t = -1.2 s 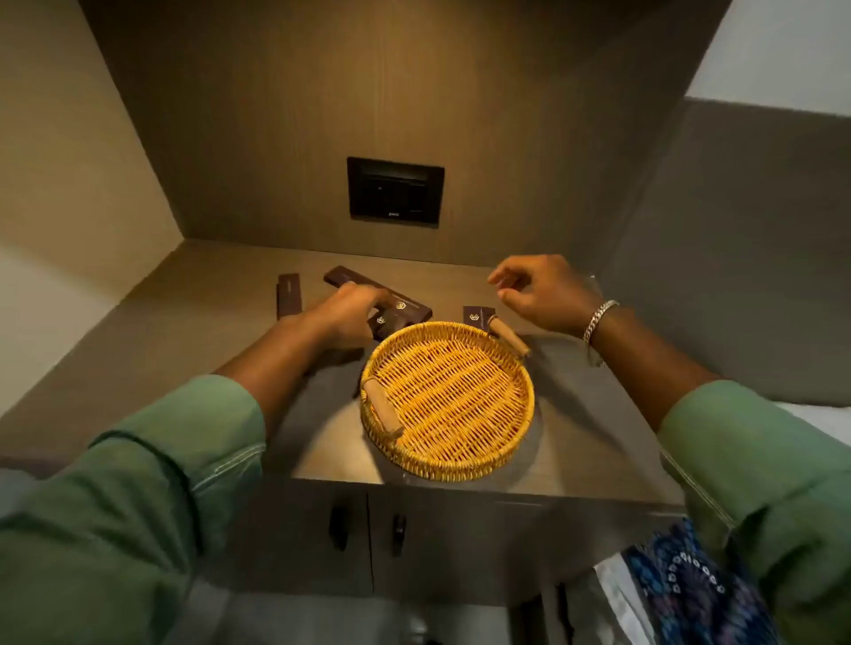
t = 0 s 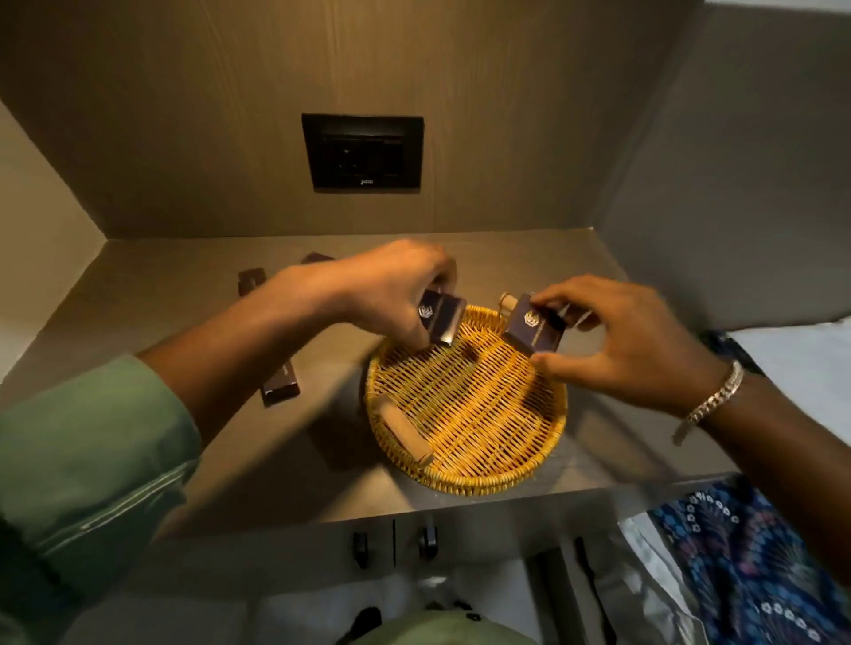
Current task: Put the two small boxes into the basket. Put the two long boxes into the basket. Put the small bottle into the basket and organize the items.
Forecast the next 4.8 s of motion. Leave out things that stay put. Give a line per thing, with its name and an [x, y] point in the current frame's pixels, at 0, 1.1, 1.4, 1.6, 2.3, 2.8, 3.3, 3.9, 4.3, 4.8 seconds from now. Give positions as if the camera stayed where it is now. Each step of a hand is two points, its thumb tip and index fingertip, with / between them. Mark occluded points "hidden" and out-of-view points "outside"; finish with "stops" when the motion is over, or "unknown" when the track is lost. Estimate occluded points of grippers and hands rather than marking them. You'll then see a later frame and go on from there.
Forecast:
small dark brown box: [440, 317] [456, 388] stops
small dark brown box: [535, 327] [504, 425] stops
long dark brown box: [270, 348] [270, 348] [249, 343] [255, 328] [412, 375] [422, 415] [426, 414] [397, 402] stops
long dark brown box: [319, 259] [319, 259] [353, 277] [351, 276] [455, 250] [457, 332] [461, 343] [468, 348] stops
small green bottle with black cap: hidden [333, 288] [333, 288] [333, 288] [333, 288] [333, 288] [333, 288] [336, 292] [407, 305] [414, 353]
left hand: [431, 347]/[448, 294] [305, 238]/[275, 215] [282, 294]/[263, 279] [268, 274]/[230, 247] [396, 316]/[358, 285] [398, 356]/[373, 338] [407, 380]/[386, 352] [461, 486]/[447, 467] [406, 455]/[398, 435] [386, 431]/[375, 405]
right hand: [535, 371]/[530, 310] [443, 294]/[441, 261] [377, 300]/[379, 273] [375, 307]/[375, 279] [476, 313]/[479, 268] [473, 371]/[478, 324] [444, 321]/[440, 290] [334, 280]/[325, 271] [413, 299]/[396, 290] [406, 330]/[395, 304]

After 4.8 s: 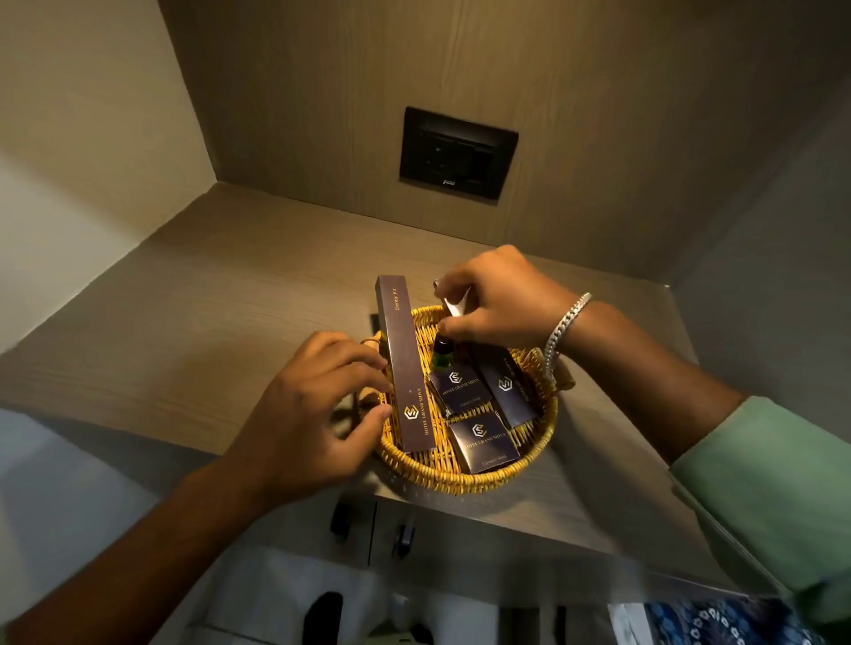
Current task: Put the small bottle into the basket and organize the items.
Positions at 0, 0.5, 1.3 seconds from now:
long dark brown box: [403, 362] [414, 376] [411, 368]
long dark brown box: [497, 368] [489, 358] [503, 347]
left hand: [390, 410]/[388, 384] [421, 357]/[413, 275] [367, 365]/[365, 345]
right hand: [439, 325]/[438, 299] [442, 297]/[461, 282] [533, 362]/[542, 372]

